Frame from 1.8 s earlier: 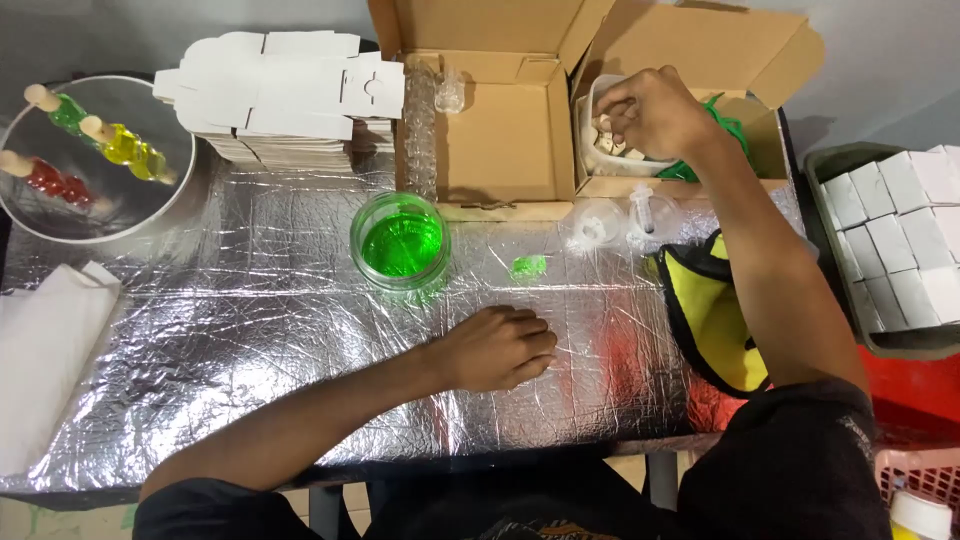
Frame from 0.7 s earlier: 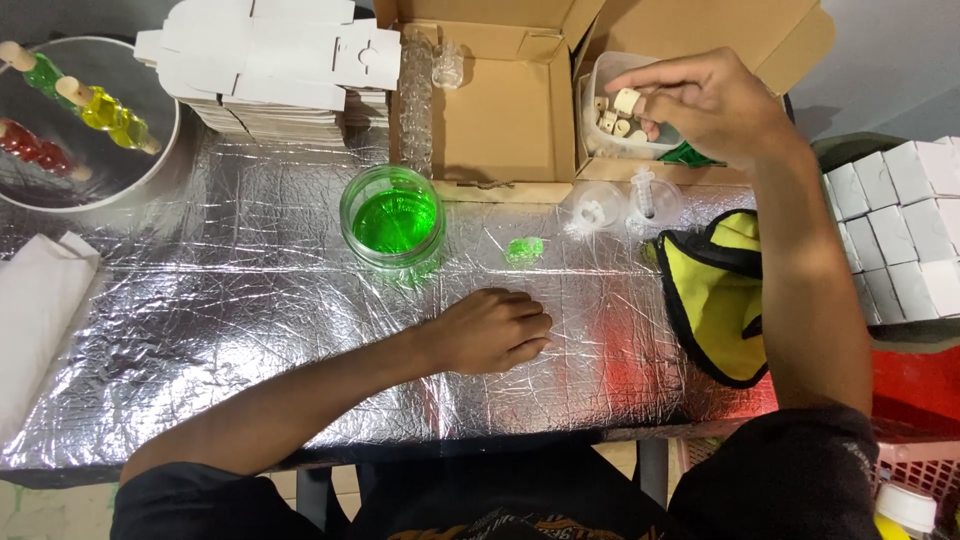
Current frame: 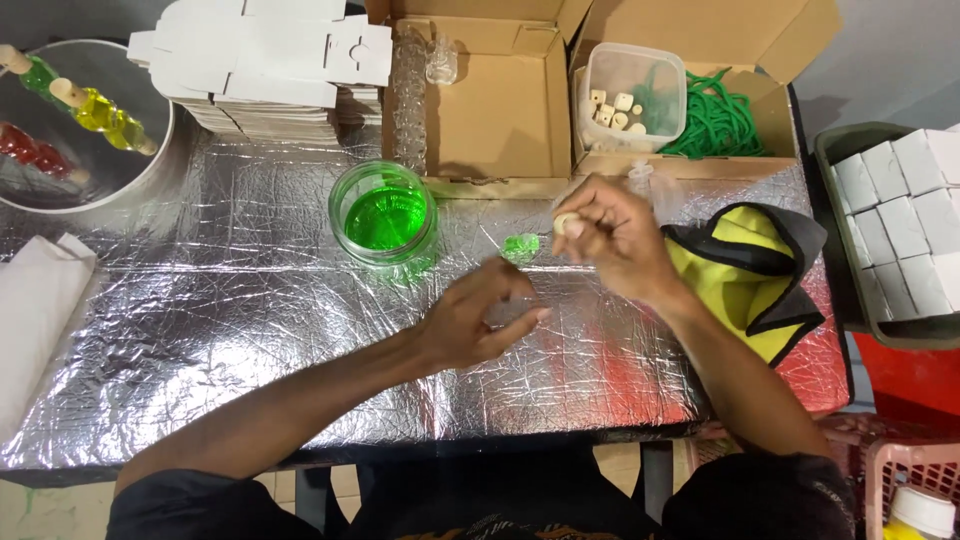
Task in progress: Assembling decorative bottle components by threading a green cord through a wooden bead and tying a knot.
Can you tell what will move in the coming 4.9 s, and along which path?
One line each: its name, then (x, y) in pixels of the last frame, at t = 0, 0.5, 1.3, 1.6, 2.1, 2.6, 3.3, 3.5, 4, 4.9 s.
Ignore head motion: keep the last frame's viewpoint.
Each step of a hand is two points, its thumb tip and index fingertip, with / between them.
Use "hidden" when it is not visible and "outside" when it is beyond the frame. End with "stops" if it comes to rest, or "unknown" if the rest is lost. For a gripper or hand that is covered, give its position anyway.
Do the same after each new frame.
large wooden bead cap: (566, 224) (516, 268) (507, 264) (508, 269) (511, 265) (502, 249) (509, 259) (509, 258) (506, 262) (557, 217)
left hand: (536, 313)/(535, 304) (510, 279)/(512, 255) (504, 270)/(517, 250) (498, 269)/(518, 253) (507, 272)/(521, 244) (498, 256)/(501, 222) (501, 271)/(497, 247) (500, 277)/(497, 254) (493, 271)/(495, 259) (505, 258)/(508, 224)
right hand: (569, 228)/(557, 217) (533, 268)/(509, 256) (524, 266)/(516, 269) (522, 272)/(513, 274) (528, 273)/(527, 273) (563, 252)/(559, 234) (538, 280)/(521, 258) (545, 272)/(534, 262) (536, 288)/(520, 283) (555, 232)/(563, 208)

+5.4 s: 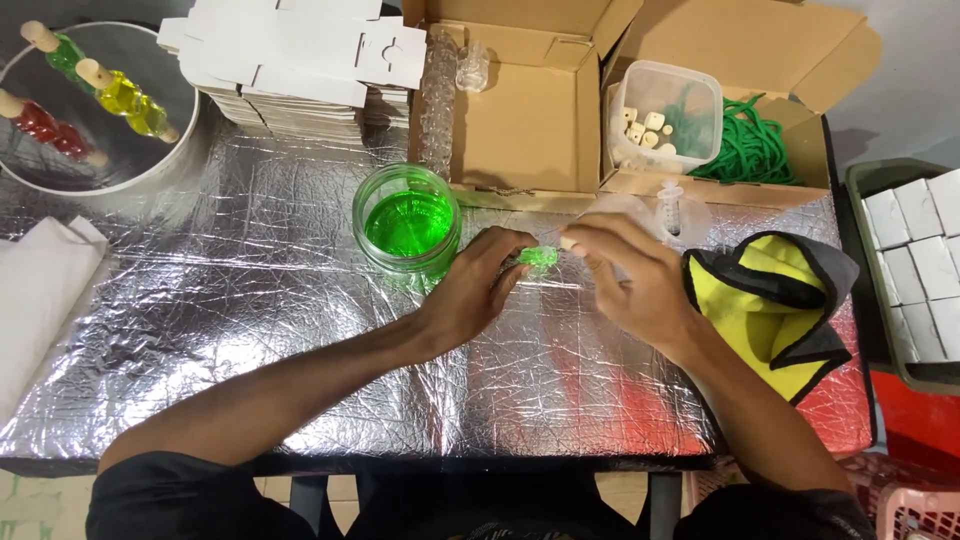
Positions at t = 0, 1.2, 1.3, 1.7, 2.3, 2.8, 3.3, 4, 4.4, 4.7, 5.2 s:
large wooden bead cap: (569, 241) (573, 260) (571, 271) (559, 281) (557, 278) (557, 283) (558, 284) (561, 281) (558, 286) stops
left hand: (524, 265)/(535, 248) (536, 286)/(541, 253) (537, 297)/(541, 275) (533, 300)/(545, 291) (534, 292)/(545, 286) (535, 299)/(541, 292) (541, 298)/(545, 293) (533, 296)/(545, 291) (538, 302)/(544, 297) stops
right hand: (581, 244)/(561, 233) (572, 281)/(559, 252) (566, 292)/(559, 263) (551, 313)/(548, 278) (546, 306)/(546, 271) (545, 306)/(544, 276) (542, 310)/(546, 279) (552, 304)/(553, 275) (545, 307)/(546, 281) stops

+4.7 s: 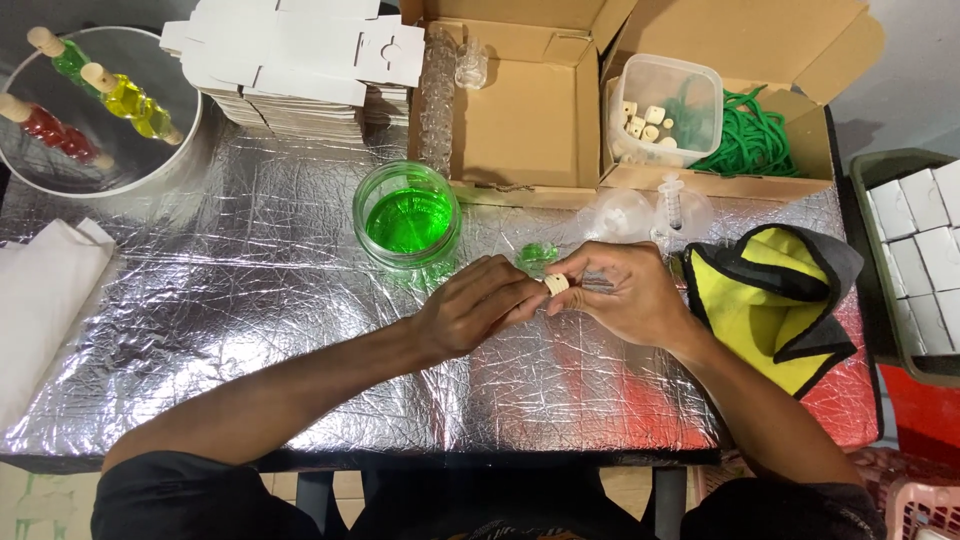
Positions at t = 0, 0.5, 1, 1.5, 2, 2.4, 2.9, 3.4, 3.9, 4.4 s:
left hand: (539, 298)/(541, 294) (540, 298)/(537, 296) (527, 290)/(526, 267) (537, 286)/(539, 266) (542, 291)/(543, 261) stops
right hand: (546, 307)/(547, 279) (549, 307)/(545, 278) (562, 294)/(552, 264) (559, 284)/(544, 269) (565, 278)/(547, 276) stops

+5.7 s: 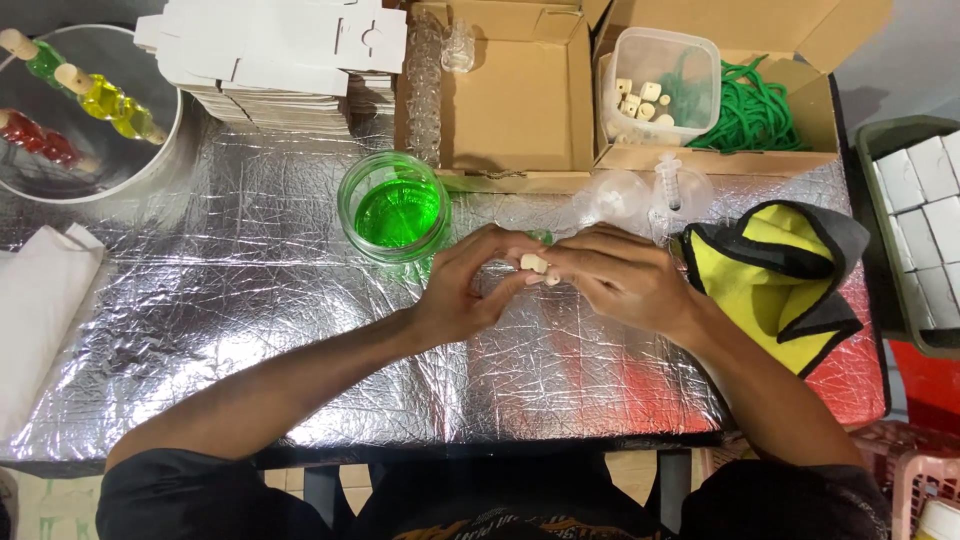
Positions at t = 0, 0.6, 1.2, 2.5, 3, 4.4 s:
large wooden bead cap: (533, 262) (530, 270) (546, 276) (532, 268) (526, 278) (532, 268)
green cord: hidden hidden (820, 41) (615, 231) (682, 268) (610, 293)
left hand: (534, 272)/(537, 240) (511, 272)/(543, 255) (548, 291)/(557, 264) (535, 278)/(546, 246) (533, 289)/(544, 295) (539, 291)/(547, 259)
right hand: (554, 268)/(541, 259) (804, 108)/(772, 106) (834, 95)/(819, 71) (591, 225)/(608, 239) (567, 269)/(541, 254) (586, 234)/(580, 227)

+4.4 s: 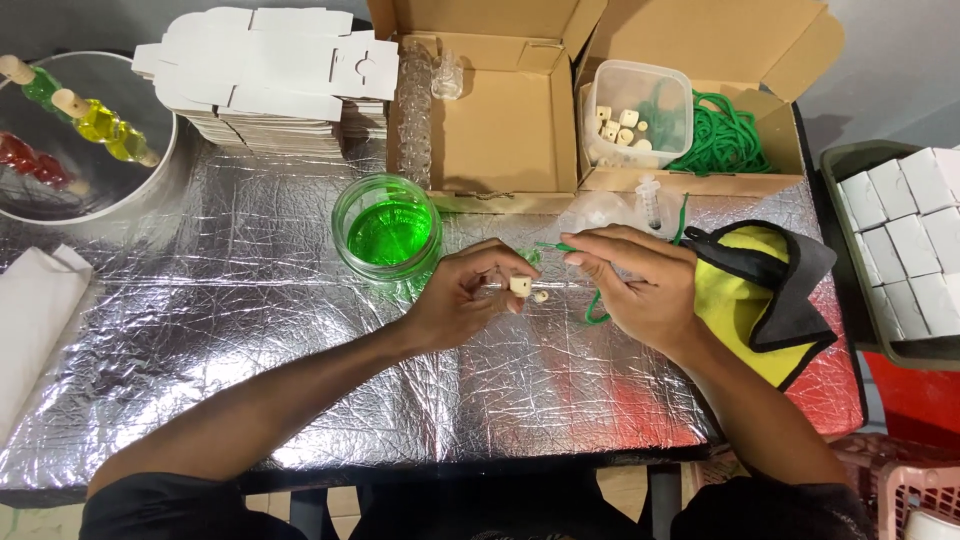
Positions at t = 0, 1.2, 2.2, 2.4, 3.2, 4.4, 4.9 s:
green cord: (595, 307) (591, 303) (588, 298) (589, 299) (601, 342) stops
left hand: (528, 307)/(535, 276) (528, 312)/(531, 271) (521, 296)/(541, 280) (523, 295)/(542, 280) (520, 292)/(536, 286) (528, 295)/(528, 283) (522, 288)/(521, 272)
right hand: (572, 251)/(565, 245) (554, 285)/(551, 280) (552, 283)/(546, 273) (549, 282)/(546, 272) (549, 276)/(538, 273) (549, 289)/(528, 273) (547, 284)/(529, 267)

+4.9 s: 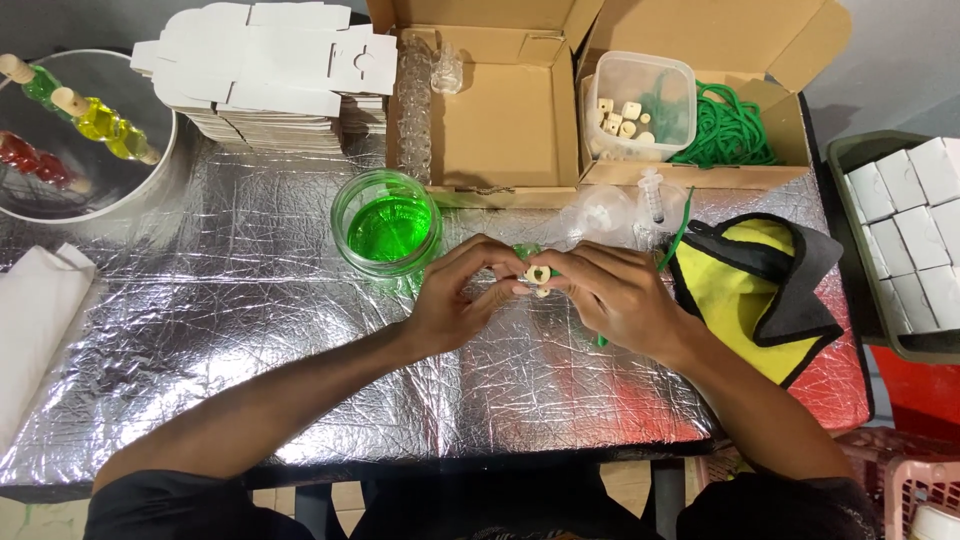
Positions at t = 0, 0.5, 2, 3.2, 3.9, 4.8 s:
green cord: (602, 339) (591, 303) (598, 336) (593, 331) (595, 331) (605, 339)
left hand: (522, 283)/(522, 267) (513, 280)/(515, 279) (519, 281)/(527, 269) (521, 291)/(524, 286) (521, 292)/(524, 286) (520, 291)/(527, 274)
right hand: (547, 279)/(529, 262) (545, 292)/(526, 273) (552, 270)/(534, 254) (578, 267)/(525, 260) (583, 267)/(526, 260) (573, 263)/(530, 261)

